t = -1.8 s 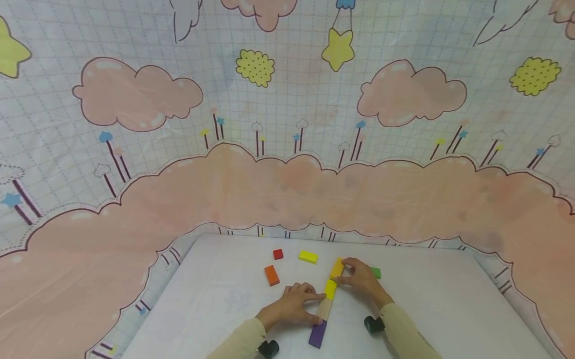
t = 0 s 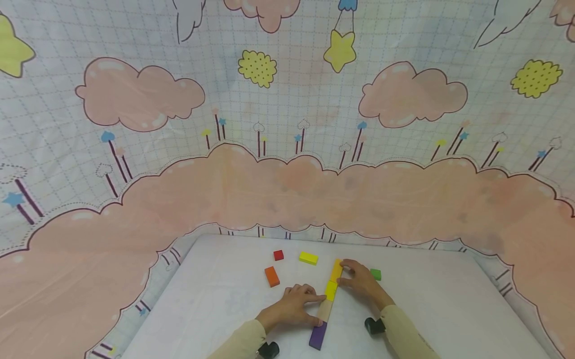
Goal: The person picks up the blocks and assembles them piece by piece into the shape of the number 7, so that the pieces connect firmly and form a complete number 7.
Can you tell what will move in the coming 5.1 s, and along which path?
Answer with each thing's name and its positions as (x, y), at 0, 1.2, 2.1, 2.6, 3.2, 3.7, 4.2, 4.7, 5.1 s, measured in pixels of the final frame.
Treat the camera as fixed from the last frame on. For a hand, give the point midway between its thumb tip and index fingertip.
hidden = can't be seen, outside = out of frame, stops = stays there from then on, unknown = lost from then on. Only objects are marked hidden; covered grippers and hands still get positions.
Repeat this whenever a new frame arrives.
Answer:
right hand: (333, 271) (333, 271) (332, 275) (333, 274) (346, 263) (357, 262) (366, 267) (370, 269) (373, 271)

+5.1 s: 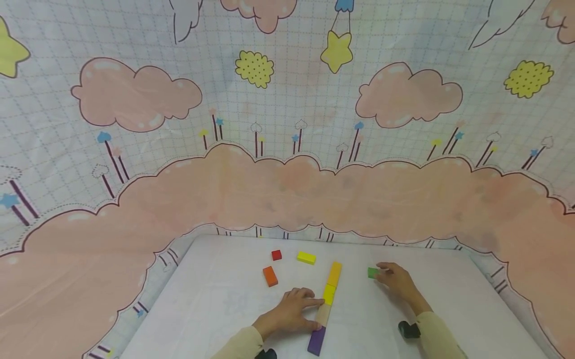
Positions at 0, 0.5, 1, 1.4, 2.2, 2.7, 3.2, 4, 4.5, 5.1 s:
small green block: (373, 272) (372, 272) (373, 273) (371, 272) (359, 258) (353, 252) (345, 249) (340, 251) (339, 255) (338, 257)
right hand: (371, 271) (371, 273) (371, 274) (368, 272) (357, 259) (350, 254) (342, 250) (337, 252) (336, 255) (336, 257)

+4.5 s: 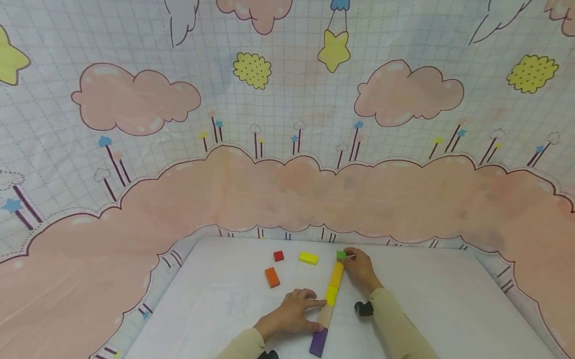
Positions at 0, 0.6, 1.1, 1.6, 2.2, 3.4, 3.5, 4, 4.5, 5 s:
left hand: (320, 315) (320, 315) (320, 315) (320, 315) (320, 315) (317, 310) (315, 308) (303, 291) (298, 269) (298, 258)

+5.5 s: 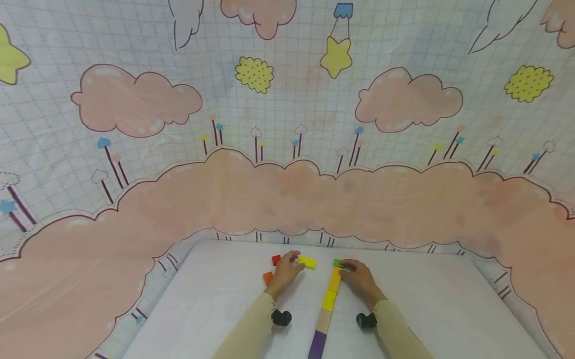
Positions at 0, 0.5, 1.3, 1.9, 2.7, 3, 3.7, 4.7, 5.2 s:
yellow rectangular block: (307, 262) (307, 263) (308, 264) (307, 263) (312, 261) (317, 260) (325, 260) stops
left hand: (297, 258) (298, 259) (297, 261) (298, 263) (302, 260) (307, 260) (315, 258) stops

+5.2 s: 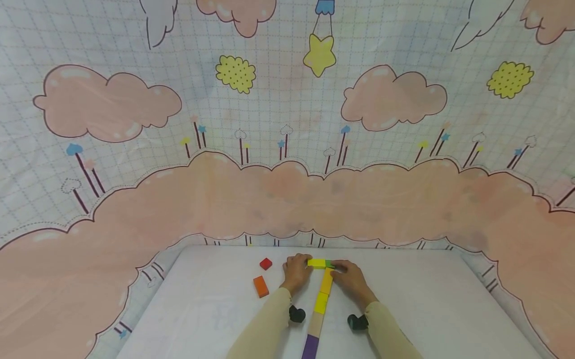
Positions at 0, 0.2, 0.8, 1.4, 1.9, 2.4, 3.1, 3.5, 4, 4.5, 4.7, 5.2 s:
left hand: (306, 262) (307, 262) (301, 258) (292, 254) (283, 254) (270, 259) (256, 267) (252, 272) (252, 279) (253, 285) (253, 288) (252, 294)

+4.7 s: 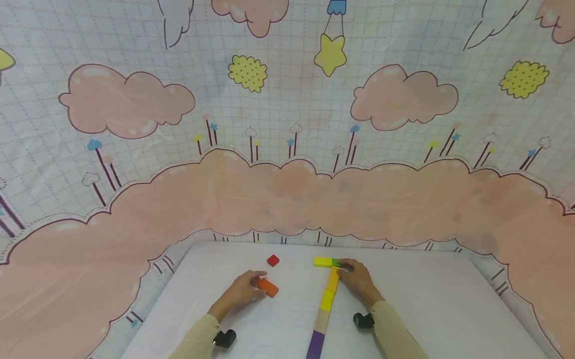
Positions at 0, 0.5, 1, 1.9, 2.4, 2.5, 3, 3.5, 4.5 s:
dark orange rectangular block: (268, 287) (267, 290) (268, 287) (275, 272) (282, 264) (284, 263) (293, 259) (299, 258) (300, 259)
left hand: (261, 284) (260, 289) (259, 287) (266, 271) (274, 264) (276, 263) (286, 260) (291, 259) (292, 260)

